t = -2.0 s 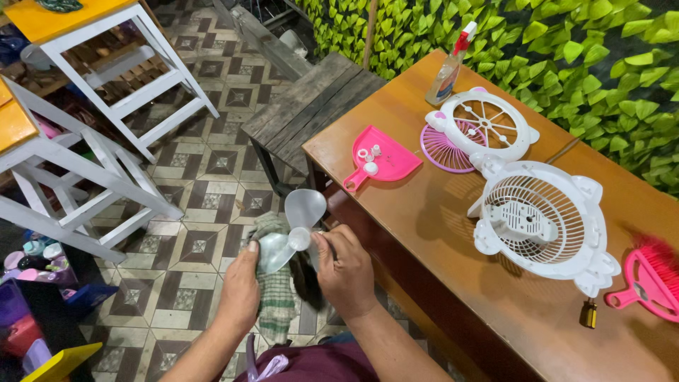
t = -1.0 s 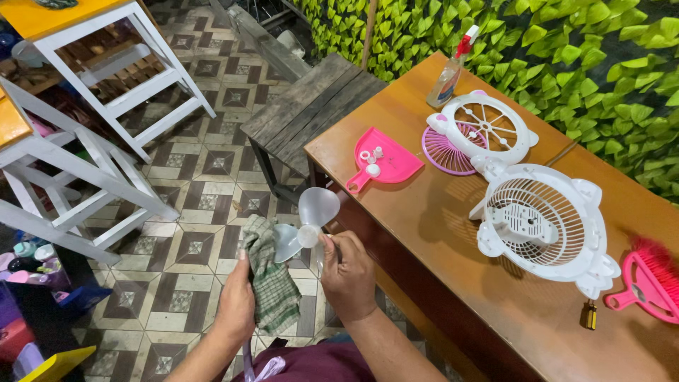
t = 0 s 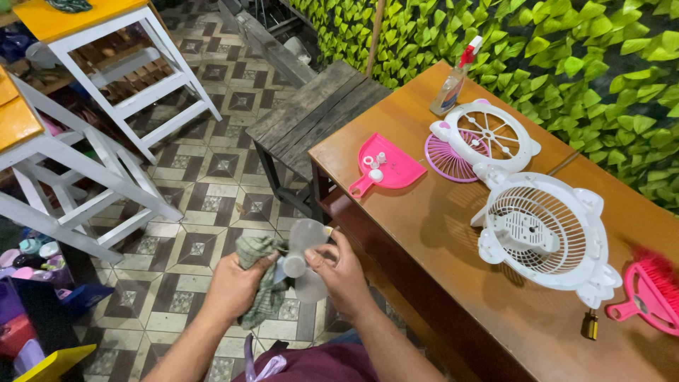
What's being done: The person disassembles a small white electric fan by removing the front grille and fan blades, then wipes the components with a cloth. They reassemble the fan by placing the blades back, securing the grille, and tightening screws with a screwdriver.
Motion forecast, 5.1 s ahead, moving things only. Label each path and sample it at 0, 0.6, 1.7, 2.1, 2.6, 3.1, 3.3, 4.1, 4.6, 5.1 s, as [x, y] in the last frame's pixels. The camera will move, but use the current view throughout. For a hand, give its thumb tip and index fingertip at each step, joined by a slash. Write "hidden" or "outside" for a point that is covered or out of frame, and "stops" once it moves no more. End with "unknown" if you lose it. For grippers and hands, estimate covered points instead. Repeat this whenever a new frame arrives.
translucent three-blade fan propeller: [296, 264] [294, 254] [351, 218] [270, 248] [288, 269] [264, 263] [271, 262] [296, 258] [353, 253] [439, 260]
green checked cloth: [262, 278] [266, 273] [257, 272] [293, 241] [302, 282] [358, 222] [271, 250] [440, 315] [565, 351] [530, 376]
white fan body with rear grille and motor: [541, 231] [541, 231] [541, 231] [541, 231] [541, 231] [541, 231] [541, 231] [541, 231] [541, 231] [528, 239]
left hand: [274, 258]/[280, 259] [264, 245]/[274, 243] [259, 252]/[265, 256] [244, 251]/[265, 246] [261, 257]/[280, 254] [248, 251]/[271, 247] [265, 256]/[270, 235] [288, 238]/[303, 240] [352, 238]/[360, 238] [441, 244]/[433, 234]
right hand: [312, 253]/[315, 231] [309, 240]/[301, 243] [354, 209]/[352, 210] [280, 282]/[275, 247] [309, 265]/[298, 266] [375, 227]/[372, 227] [291, 277]/[291, 258] [467, 302]/[472, 299] [538, 348]/[572, 350] [511, 273]/[534, 244]

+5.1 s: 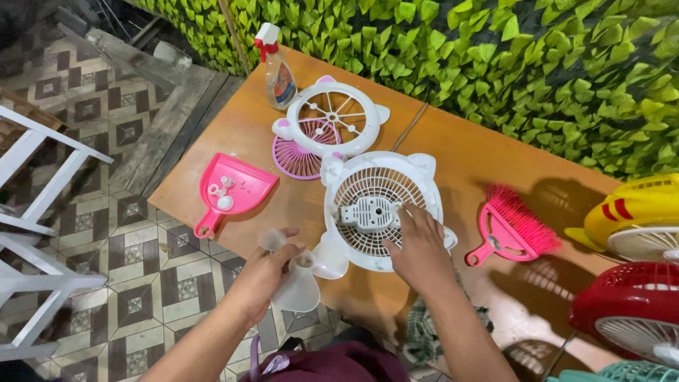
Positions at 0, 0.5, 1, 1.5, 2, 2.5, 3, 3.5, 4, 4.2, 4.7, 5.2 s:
translucent three-blade fan propeller: [304, 261] [324, 254] [342, 218] [392, 196] [381, 207] [384, 209] stops
white fan body with rear grille and motor: [382, 211] [391, 211] [391, 211] [400, 209] [400, 209] [400, 209] [400, 209] [400, 209] [400, 209] [400, 209] [400, 208] [393, 213]
left hand: [295, 247]/[299, 233] [319, 239]/[318, 227] [336, 204]/[341, 201] [377, 187]/[374, 192] [378, 207]/[374, 200] [383, 211]/[381, 206] [382, 212]/[378, 214] [382, 216]/[353, 199] [387, 211]/[353, 199] [385, 214]/[353, 197] [350, 216]/[330, 198] [334, 235]/[332, 249]
right hand: [386, 244]/[401, 208] [383, 232]/[396, 196] [384, 238]/[396, 191] [411, 198]/[405, 191] [400, 205]/[405, 195] [403, 211]/[409, 202] [404, 213]/[410, 204] [402, 205]/[429, 194] [393, 212]/[428, 200] [393, 209]/[426, 199] [414, 197]/[438, 181] [515, 219]/[487, 207]

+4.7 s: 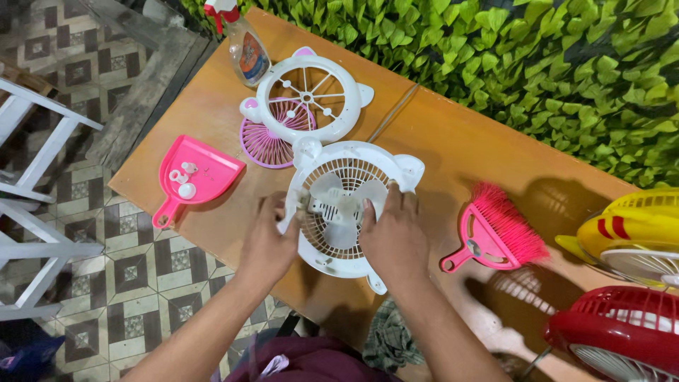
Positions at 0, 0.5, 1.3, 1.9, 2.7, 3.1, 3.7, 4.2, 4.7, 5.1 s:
translucent three-blade fan propeller: [347, 206] [347, 206] [347, 206] [347, 206] [357, 189] [371, 183] stops
green checked cloth: [393, 337] [393, 337] [393, 337] [393, 337] [393, 337] [393, 337] [393, 337] [393, 337] [393, 337] [415, 351]
white fan body with rear grille and motor: [351, 208] [353, 208] [341, 210] [345, 210] [359, 194] [365, 190] [372, 188] stops
white cat-eared front fan frame: [307, 98] [307, 98] [307, 98] [307, 98] [307, 98] [307, 98] [307, 98] [289, 96] [279, 116] [209, 125]
left hand: [299, 213]/[281, 192] [287, 230]/[289, 244] [276, 244]/[281, 255] [239, 220]/[245, 236] [243, 223]/[245, 235] [240, 211]/[242, 217] [283, 160]/[287, 118] [273, 155]/[274, 140] [242, 177]/[253, 163] [164, 210]/[181, 184]
right hand: [365, 197]/[394, 179] [455, 240]/[429, 221] [348, 238]/[348, 222] [384, 299]/[398, 292] [414, 233]/[418, 227] [429, 256]/[435, 260] [385, 320]/[398, 315] [387, 320]/[399, 315] [385, 320]/[396, 313] [404, 344]/[444, 337]

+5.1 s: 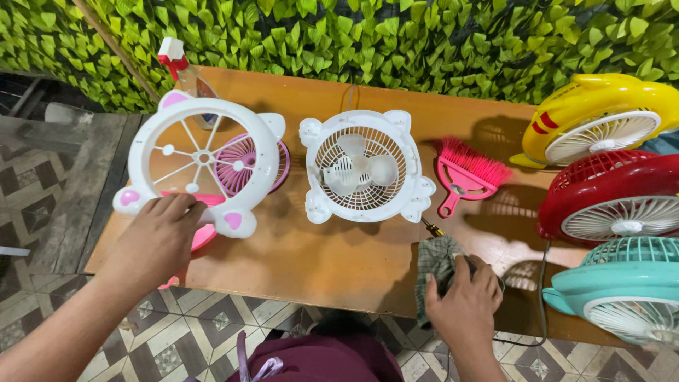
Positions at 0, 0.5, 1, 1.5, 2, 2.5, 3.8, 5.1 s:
green checked cloth: [448, 271] [429, 262] [331, 219] [199, 122] [199, 153] [158, 184] [250, 199] [252, 217]
white cat-eared front fan frame: [204, 158] [123, 215] [185, 237] [213, 198] [242, 210] [257, 207] [184, 195] [199, 221]
left hand: [191, 239]/[201, 209] [5, 249]/[57, 226] [89, 258]/[131, 244] [121, 201]/[163, 213] [157, 204]/[190, 226] [140, 219]/[192, 203] [85, 221]/[132, 233] [120, 238]/[148, 255]
right hand: [434, 283]/[461, 262] [445, 272]/[459, 254] [384, 218]/[392, 205] [210, 152]/[213, 139] [235, 170]/[230, 157] [168, 225]/[166, 203] [276, 233]/[264, 205] [274, 233]/[268, 208]

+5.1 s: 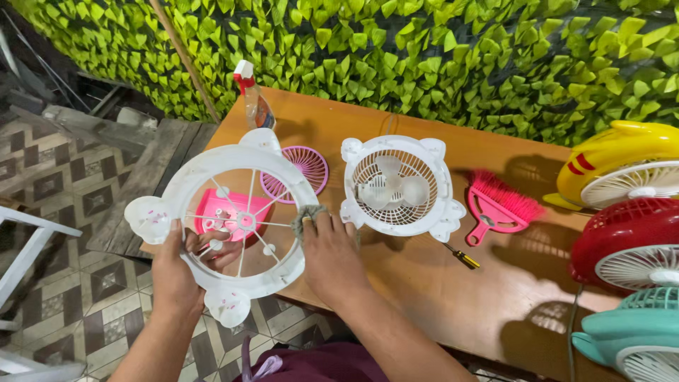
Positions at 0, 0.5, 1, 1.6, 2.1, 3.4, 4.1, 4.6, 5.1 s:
green checked cloth: [309, 219] [253, 224] [263, 216] [225, 209] [247, 223] [331, 246] [335, 247] [277, 212] [253, 254]
white cat-eared front fan frame: [242, 221] [250, 223] [260, 228] [271, 245] [264, 235] [219, 217] [276, 226] [241, 186] [252, 198]
left hand: [175, 225]/[196, 245] [188, 227]/[203, 255] [195, 239]/[210, 256] [180, 239]/[226, 228] [176, 236]/[215, 249] [158, 239]/[176, 257] [225, 289]/[233, 232] [180, 239]/[228, 219] [189, 236]/[231, 219]
right hand: [312, 240]/[309, 216] [251, 244]/[256, 213] [258, 253]/[264, 219] [232, 254]/[227, 222] [243, 268]/[237, 225] [334, 223]/[326, 226] [322, 193]/[312, 207] [278, 237]/[283, 226] [270, 277]/[261, 257]

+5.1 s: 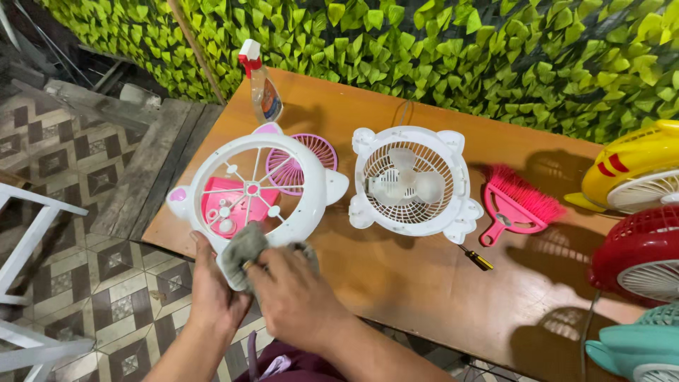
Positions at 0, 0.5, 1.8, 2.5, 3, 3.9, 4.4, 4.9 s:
green checked cloth: [255, 251] [288, 209] [193, 212] [197, 279] [201, 247] [211, 247] [163, 210] [191, 193]
white cat-eared front fan frame: [255, 191] [239, 198] [293, 224] [261, 236] [273, 213] [285, 201] [262, 252] [249, 234]
left hand: [189, 230]/[233, 212] [175, 241]/[229, 228] [211, 252]/[252, 249] [168, 265]/[196, 252] [185, 247]/[177, 206] [211, 241]/[199, 224] [140, 180]/[131, 173] [205, 192]/[191, 175]
right hand: [272, 276]/[263, 254] [300, 236]/[297, 215] [214, 250]/[210, 230] [311, 226]/[297, 215] [305, 245]/[289, 217] [312, 238]/[300, 221] [287, 288]/[275, 281] [262, 285]/[266, 282]

